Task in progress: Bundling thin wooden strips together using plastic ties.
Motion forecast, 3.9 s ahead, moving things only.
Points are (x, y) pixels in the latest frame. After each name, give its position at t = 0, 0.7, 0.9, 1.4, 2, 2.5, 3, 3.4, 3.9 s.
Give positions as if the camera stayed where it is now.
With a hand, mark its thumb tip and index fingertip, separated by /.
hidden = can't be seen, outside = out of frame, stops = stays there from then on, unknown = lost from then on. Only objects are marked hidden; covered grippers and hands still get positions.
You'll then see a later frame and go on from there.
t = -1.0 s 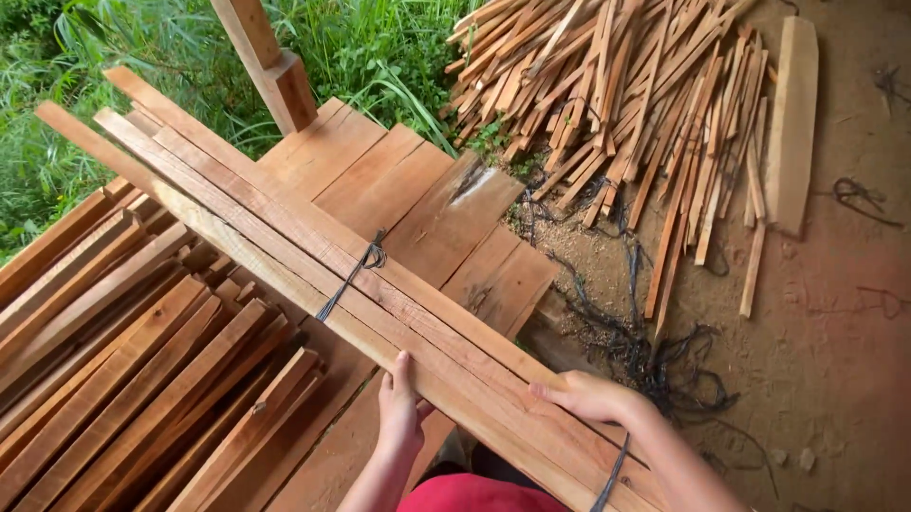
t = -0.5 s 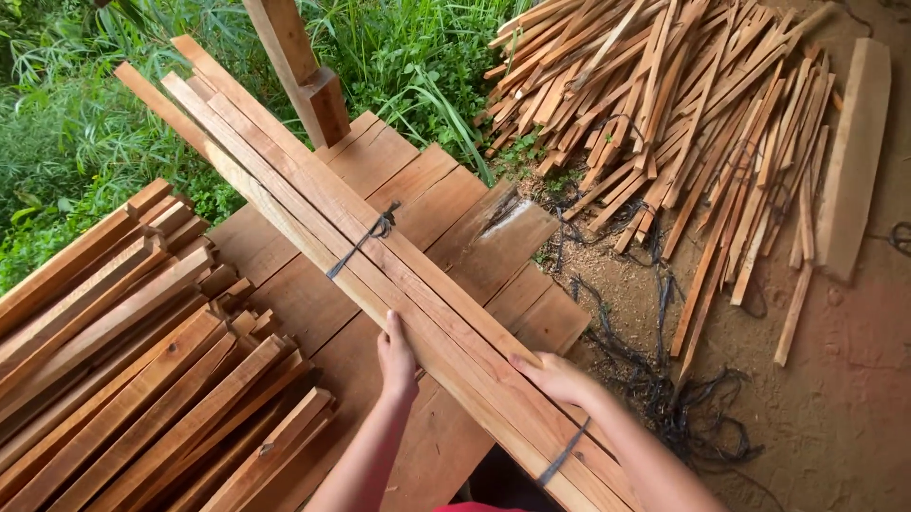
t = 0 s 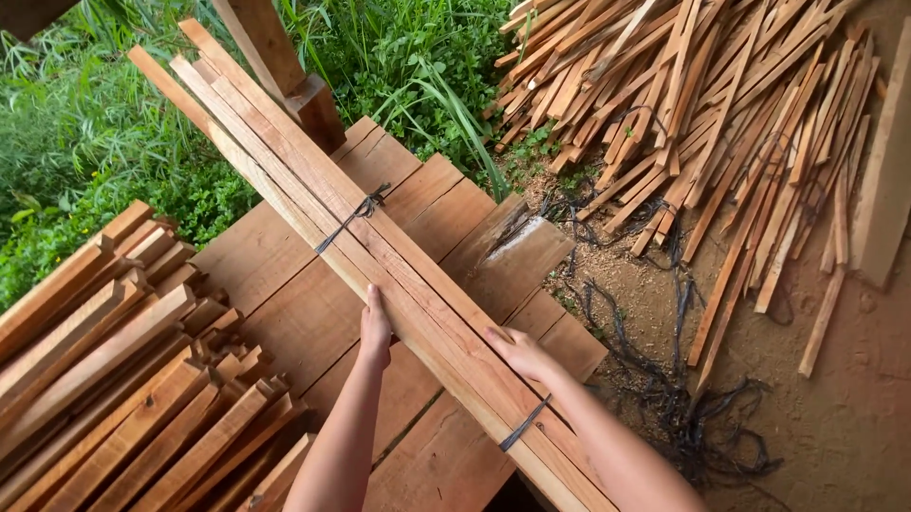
tied bundle of wooden strips: (416, 299) (417, 279) (418, 280) (415, 275) (416, 268) (409, 261) (414, 257) (407, 261) (403, 262)
left hand: (372, 280)/(384, 299) (380, 261)/(388, 287) (384, 261)/(390, 287) (390, 257)/(361, 265) (409, 267)/(369, 268) (409, 256)/(365, 267) (416, 256)/(369, 261) (415, 262)/(367, 268) (441, 258)/(431, 238)
right hand: (482, 327)/(492, 332) (479, 301)/(488, 312) (481, 301)/(490, 311) (492, 303)/(504, 303) (487, 308)/(510, 303) (483, 312)/(505, 300) (494, 310)/(511, 298) (490, 311)/(506, 302) (436, 356)/(460, 289)

